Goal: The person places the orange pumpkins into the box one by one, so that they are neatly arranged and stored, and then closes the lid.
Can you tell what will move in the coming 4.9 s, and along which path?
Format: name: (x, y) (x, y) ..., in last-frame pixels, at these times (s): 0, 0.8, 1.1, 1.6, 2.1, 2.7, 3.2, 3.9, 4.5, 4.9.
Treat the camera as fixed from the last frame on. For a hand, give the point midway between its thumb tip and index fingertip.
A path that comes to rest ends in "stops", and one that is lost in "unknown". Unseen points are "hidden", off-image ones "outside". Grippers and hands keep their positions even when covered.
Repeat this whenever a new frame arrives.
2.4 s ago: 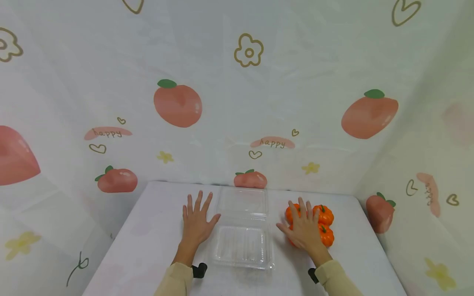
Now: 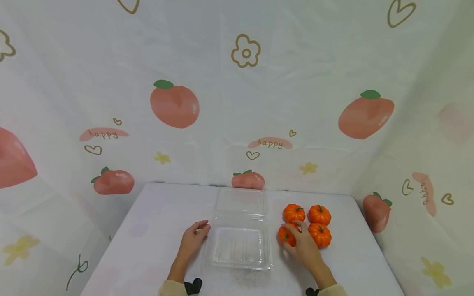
small orange pumpkin: (288, 235) (288, 231) (288, 223) (281, 217) (271, 215) (261, 223) (257, 229) (255, 230) (255, 234) (254, 236)
right hand: (282, 236) (289, 226) (288, 222) (279, 217) (270, 217) (260, 225) (256, 231) (253, 233) (252, 237) (254, 238)

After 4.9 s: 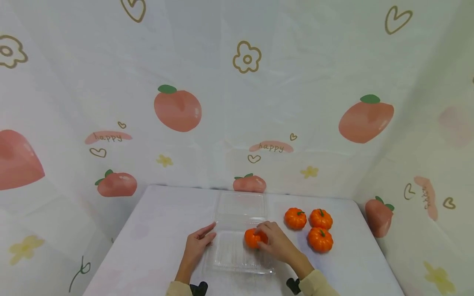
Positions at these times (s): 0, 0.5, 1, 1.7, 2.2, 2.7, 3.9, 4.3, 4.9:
small orange pumpkin: (255, 238) (252, 240) (250, 251) stops
small orange pumpkin: (295, 219) (295, 219) (295, 219) (295, 219) (295, 219) (294, 217) (288, 219) (286, 217) (274, 208)
right hand: (254, 241) (253, 238) (254, 231) (271, 219) (288, 217) (292, 217) (285, 219) (285, 216) (273, 210)

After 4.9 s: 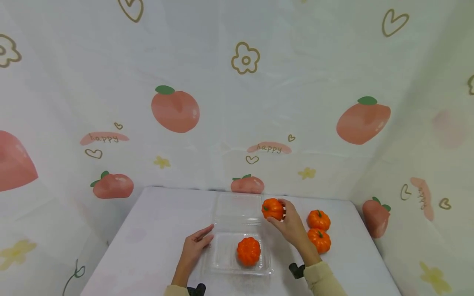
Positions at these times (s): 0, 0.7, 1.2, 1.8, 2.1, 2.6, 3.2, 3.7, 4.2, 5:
small orange pumpkin: (273, 210) (259, 215) (243, 223) (232, 229) (230, 233) (228, 235) stops
right hand: (271, 211) (255, 216) (241, 225) (228, 232) (227, 235) (226, 238) (223, 237) (222, 239) (223, 242) (226, 234)

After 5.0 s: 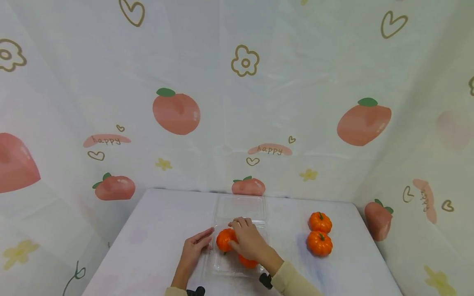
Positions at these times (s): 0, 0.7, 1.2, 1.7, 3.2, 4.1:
right hand: (227, 236) (236, 229) (249, 227) (268, 225) (315, 233) (310, 241)

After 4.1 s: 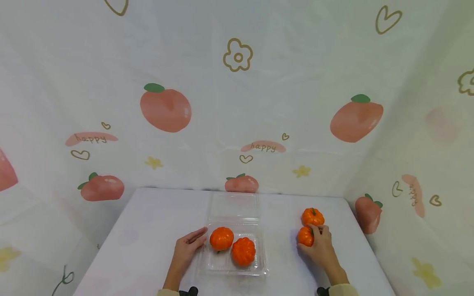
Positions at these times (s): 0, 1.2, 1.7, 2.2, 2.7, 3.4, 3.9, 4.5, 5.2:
small orange pumpkin: (307, 236) (289, 224) (285, 222) (268, 221) (251, 230) (232, 245) (224, 252) (221, 257) (219, 259)
right hand: (304, 237) (284, 226) (279, 223) (266, 221) (249, 231) (229, 246) (222, 252) (217, 257) (215, 261)

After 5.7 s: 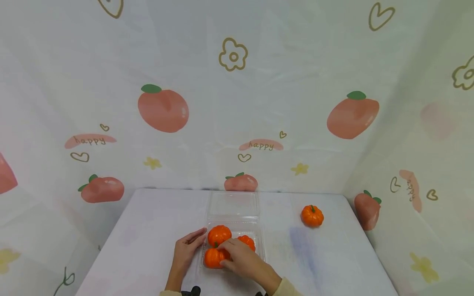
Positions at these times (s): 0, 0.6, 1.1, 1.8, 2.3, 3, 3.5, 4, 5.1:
right hand: (216, 260) (225, 247) (235, 238) (258, 223) (270, 221) (291, 216) (306, 216) (312, 219) (306, 217)

